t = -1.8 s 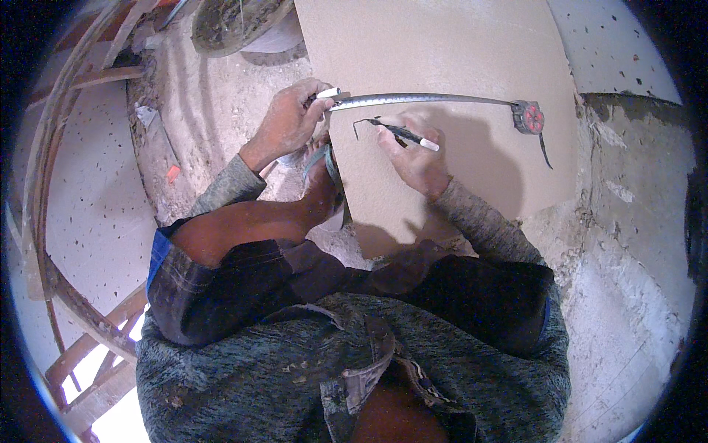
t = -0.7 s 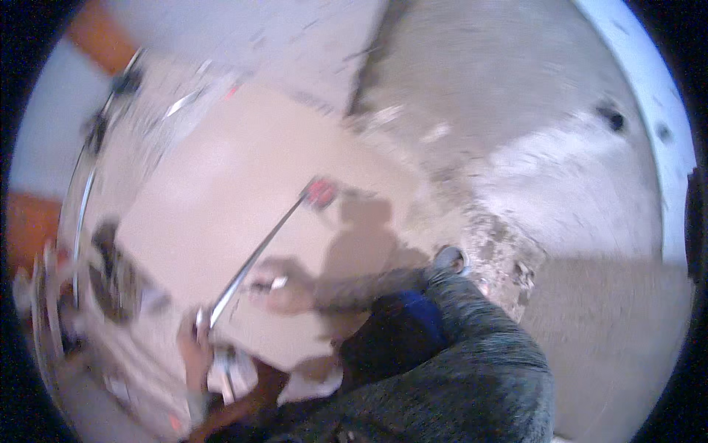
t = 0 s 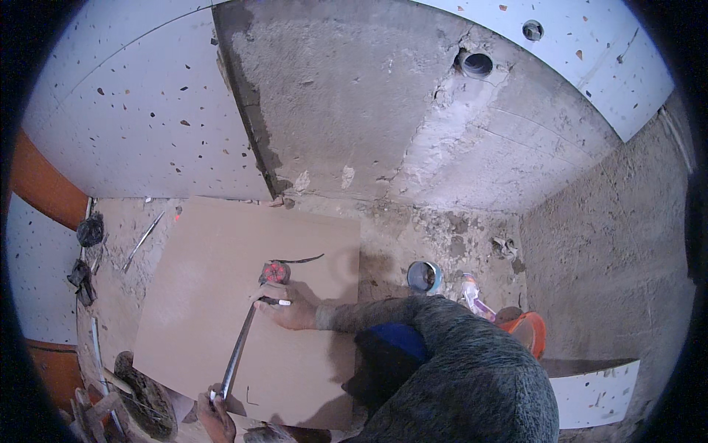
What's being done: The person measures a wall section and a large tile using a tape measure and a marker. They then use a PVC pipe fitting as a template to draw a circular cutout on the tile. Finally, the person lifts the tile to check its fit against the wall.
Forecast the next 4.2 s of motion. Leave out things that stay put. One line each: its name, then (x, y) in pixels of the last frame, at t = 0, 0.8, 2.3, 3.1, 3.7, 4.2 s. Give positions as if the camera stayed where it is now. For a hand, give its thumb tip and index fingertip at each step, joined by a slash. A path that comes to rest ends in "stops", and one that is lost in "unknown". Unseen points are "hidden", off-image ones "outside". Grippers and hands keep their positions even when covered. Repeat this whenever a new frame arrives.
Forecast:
red and grey tape measure: (275, 272) (283, 282) (423, 173) (431, 236) (431, 247) hidden
black marker with white end: (272, 301) (283, 277) (441, 168) (443, 227) (438, 244) (415, 237)
white marker cap: (212, 396) (158, 308) (219, 256) (202, 264) (222, 280) hidden
blue-grey PVC pipe fitting: (424, 277) (424, 277) (424, 277) (424, 277) (424, 277) (386, 260)
left hand: (219, 395)/(219, 397) (154, 311)/(156, 307) (226, 261)/(225, 250) (208, 274)/(205, 261) (227, 287)/(225, 284) (191, 318)/(197, 331)
right hand: (263, 306)/(259, 298) (277, 282)/(273, 272) (436, 152)/(431, 154) (431, 218)/(434, 217) (424, 251)/(434, 240) (391, 245)/(392, 241)

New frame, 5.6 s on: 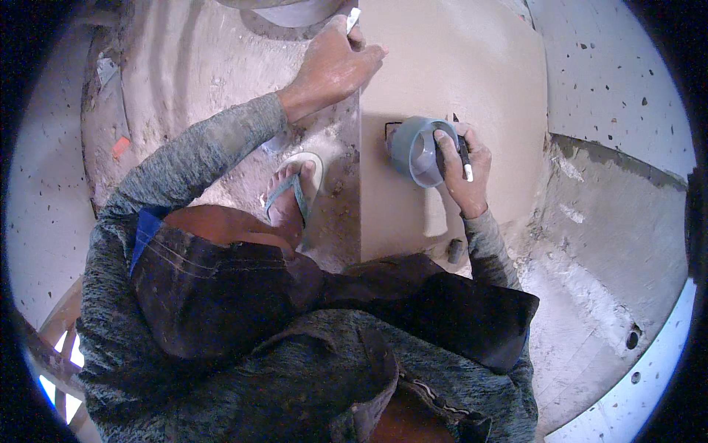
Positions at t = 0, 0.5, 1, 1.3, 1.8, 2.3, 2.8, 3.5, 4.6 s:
white marker cap: (352, 20) (345, 27) (358, 40) (369, 49) (363, 50) (354, 54) (360, 53) (412, 62) (439, 76)
left hand: (385, 50)/(353, 46) (377, 58)/(349, 51) (400, 83)/(364, 61) (414, 105)/(365, 64) (410, 101)/(360, 66) (394, 91)/(358, 74) (401, 101)/(366, 76) (408, 120)/(392, 61) (424, 135)/(429, 78)

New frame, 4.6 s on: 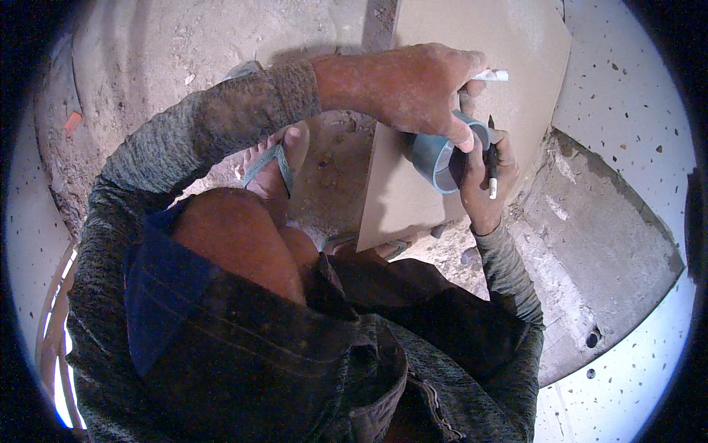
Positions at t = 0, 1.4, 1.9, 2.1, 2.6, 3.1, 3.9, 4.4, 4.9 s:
black marker with white end: (492, 159) (517, 232) (440, 239) (415, 212) (419, 210) (423, 207) (473, 172) (482, 156) (488, 154)
white marker cap: (492, 75) (496, 147) (482, 121) hidden hidden hidden (476, 122) (470, 131) (441, 177)
blue-grey PVC pipe fitting: (447, 156) (463, 166) (452, 150) (457, 163) (460, 178) (470, 174) (453, 153) stops
left hand: (461, 143)/(474, 69) (438, 178)/(488, 129) (415, 161)/(462, 108) (435, 172)/(474, 114) (446, 193)/(490, 133) (442, 197)/(498, 152) (419, 171)/(477, 126) (420, 177)/(489, 126) (419, 191)/(445, 153)
right hand: (473, 136)/(473, 137) (511, 221)/(510, 210) (437, 245)/(433, 229) (408, 223)/(406, 200) (382, 189)/(386, 162) (413, 205)/(415, 182) (463, 169)/(450, 158) (474, 152)/(461, 141) (488, 162)/(482, 150)

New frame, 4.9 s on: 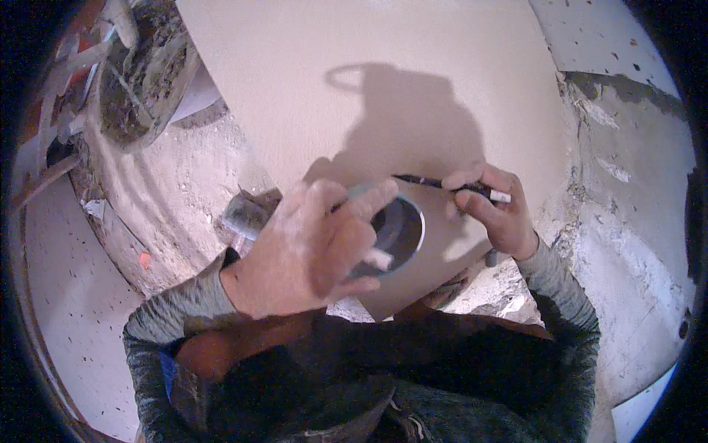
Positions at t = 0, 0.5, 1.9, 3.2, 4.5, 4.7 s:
black marker with white end: (456, 186) (439, 176) (433, 185) (454, 170) (465, 201) (468, 214)
white marker cap: (377, 259) (381, 295) (283, 236) (365, 255) (357, 243) (360, 225)
left hand: (360, 281)/(368, 236) (374, 288)/(340, 261) (320, 263)/(278, 204) (352, 277)/(340, 228) (357, 283)/(334, 234) (356, 274)/(345, 216)
right hand: (460, 197)/(447, 186) (453, 186)/(444, 173) (429, 228)/(420, 198) (452, 202)/(449, 180) (455, 201)/(444, 199) (454, 213)/(444, 210)

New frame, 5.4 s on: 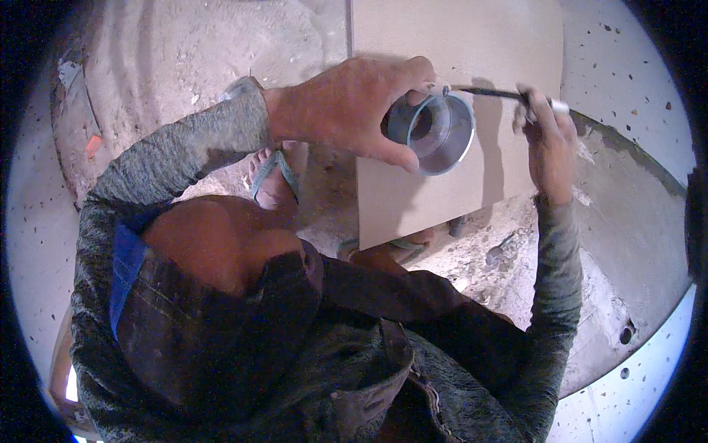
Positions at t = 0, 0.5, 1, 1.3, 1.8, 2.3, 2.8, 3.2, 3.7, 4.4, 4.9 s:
black marker with white end: (511, 96) (455, 46) (440, 48) (456, 47) (476, 75) (493, 108) (504, 130) (541, 120) (520, 124) (553, 222) (533, 245)
white marker cap: (437, 90) (438, 91) (441, 94) (440, 94) (434, 90) (429, 90) (419, 83) (416, 26) outside (454, 45) (477, 99)
blue-grey PVC pipe fitting: (434, 133) (433, 132) (434, 132) (434, 131) (432, 131) (435, 133) (434, 131) (457, 107) (483, 78) (545, 201) (516, 228)
left hand: (408, 159)/(419, 92) (412, 160)/(419, 82) (411, 160)/(415, 89) (413, 161)/(419, 89) (411, 163)/(430, 87) (408, 161)/(415, 95) (400, 159)/(426, 84) (433, 127)/(429, 51) (447, 89)/(444, 8) (463, 57)/(441, 71) (485, 116)/(474, 100)
right hand: (532, 94)/(514, 91) (438, 48)/(437, 70) (426, 56)/(428, 72) (439, 49)/(433, 63) (469, 66)/(455, 77) (484, 102)/(468, 105) (515, 124)/(498, 125) (565, 116)/(536, 116) (542, 93)/(506, 92) (552, 215)/(544, 214) (538, 237)/(527, 236)

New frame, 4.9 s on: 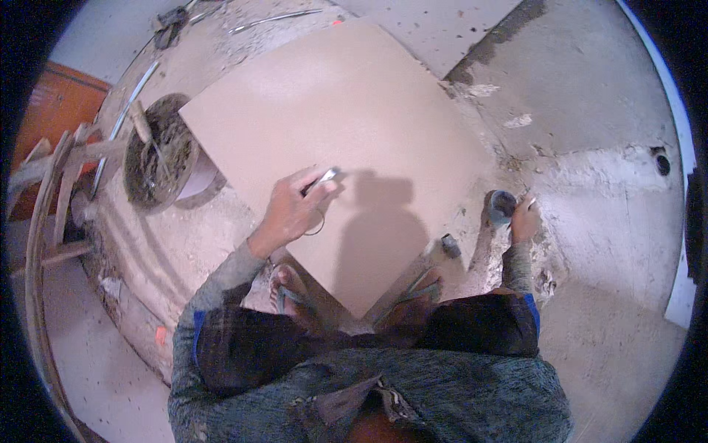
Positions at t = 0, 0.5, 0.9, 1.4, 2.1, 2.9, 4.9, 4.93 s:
black marker with white end: (530, 204) (425, 153) (405, 158) (398, 172) (415, 162) (464, 225) (515, 245) (515, 245)
white marker cap: (326, 177) (355, 182) (357, 185) (359, 198) (388, 202) hidden hidden hidden
large beige tile: (341, 150) (341, 150) (341, 150) (341, 150) (341, 150) (349, 149) (445, 91) (451, 87)
left hand: (333, 184)/(332, 176) (357, 188)/(359, 183) (359, 189)/(364, 179) (366, 202)/(365, 206) (392, 209)/(391, 217) (234, 80)/(215, 79) outside outside
right hand: (525, 194)/(522, 203) (450, 129)/(424, 136) (424, 139)/(403, 145) (399, 157)/(387, 165) (399, 170)/(394, 171) (467, 207)/(468, 210) (564, 182)/(545, 166) (569, 188)/(551, 169)

